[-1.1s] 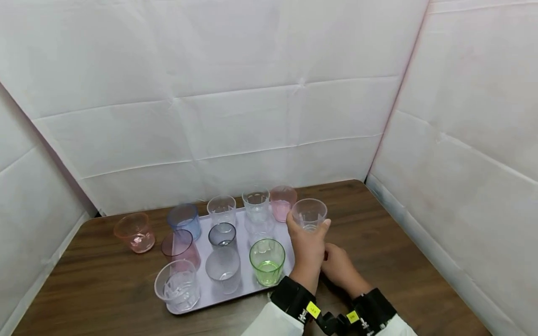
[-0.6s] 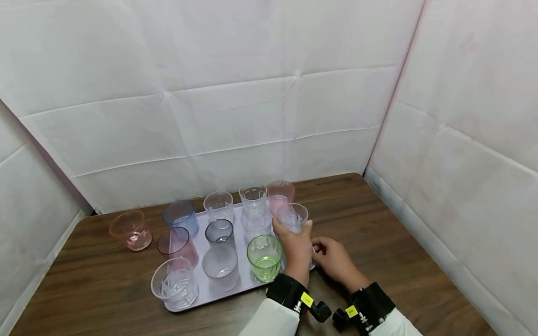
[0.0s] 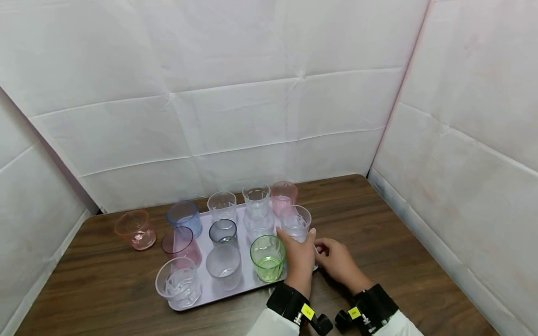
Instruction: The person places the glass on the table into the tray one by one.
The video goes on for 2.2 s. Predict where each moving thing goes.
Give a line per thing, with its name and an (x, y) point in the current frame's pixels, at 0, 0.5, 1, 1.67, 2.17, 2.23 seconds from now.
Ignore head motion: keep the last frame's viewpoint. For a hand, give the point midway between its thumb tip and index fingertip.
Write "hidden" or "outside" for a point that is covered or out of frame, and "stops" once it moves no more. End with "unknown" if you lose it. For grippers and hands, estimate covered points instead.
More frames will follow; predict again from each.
left hand: (295, 226) (326, 258) unknown

